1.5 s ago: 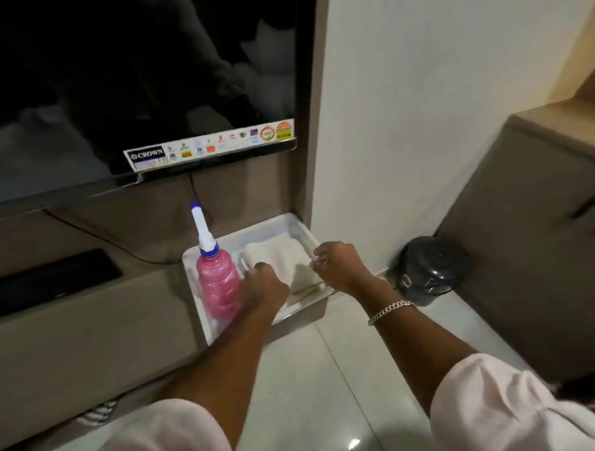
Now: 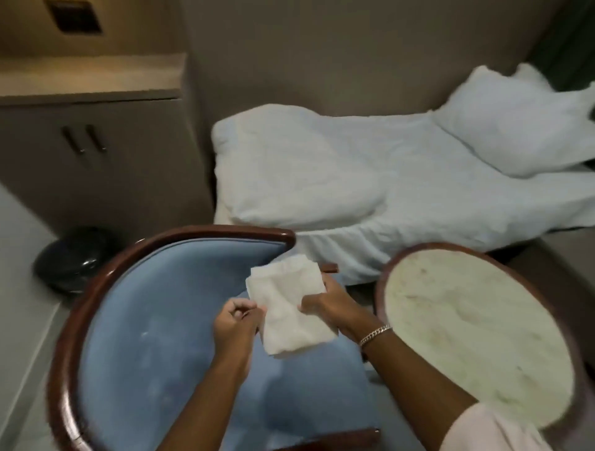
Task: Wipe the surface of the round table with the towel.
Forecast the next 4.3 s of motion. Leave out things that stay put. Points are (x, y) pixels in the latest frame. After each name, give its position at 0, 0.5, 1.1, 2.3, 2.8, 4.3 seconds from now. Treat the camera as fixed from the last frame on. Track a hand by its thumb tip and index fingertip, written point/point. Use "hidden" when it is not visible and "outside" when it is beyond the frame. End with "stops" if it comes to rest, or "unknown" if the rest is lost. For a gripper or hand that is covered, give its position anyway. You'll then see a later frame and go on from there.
folded white towel: (290, 305) (414, 310) (404, 304) (414, 322) (405, 301) (506, 294)
left hand: (263, 314)/(257, 313) (397, 309)/(399, 303) (347, 319)/(333, 299) (346, 319)/(333, 298) (346, 318)/(334, 297) (427, 283)/(412, 263)
right hand: (303, 309)/(298, 285) (419, 306)/(433, 288) (386, 299)/(388, 283) (399, 315)/(408, 306) (392, 296)/(396, 282) (492, 283)/(506, 278)

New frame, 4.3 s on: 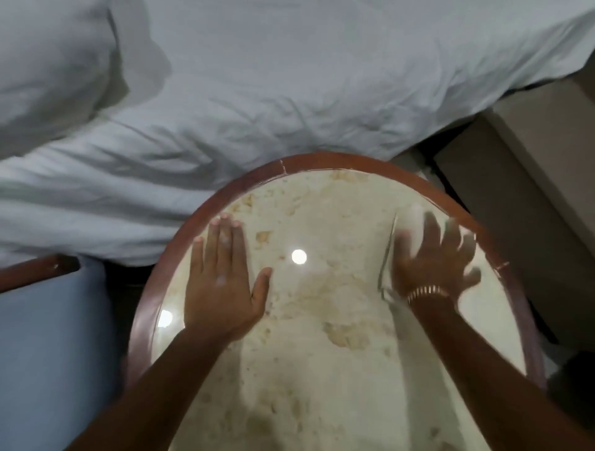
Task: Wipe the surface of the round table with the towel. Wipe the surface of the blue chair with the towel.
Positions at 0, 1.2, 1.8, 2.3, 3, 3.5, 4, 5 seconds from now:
folded white towel: (426, 256) outside outside outside hidden hidden hidden hidden
left hand: (264, 266)/(233, 223) outside outside unknown
right hand: (400, 238)/(428, 218) outside outside outside unknown

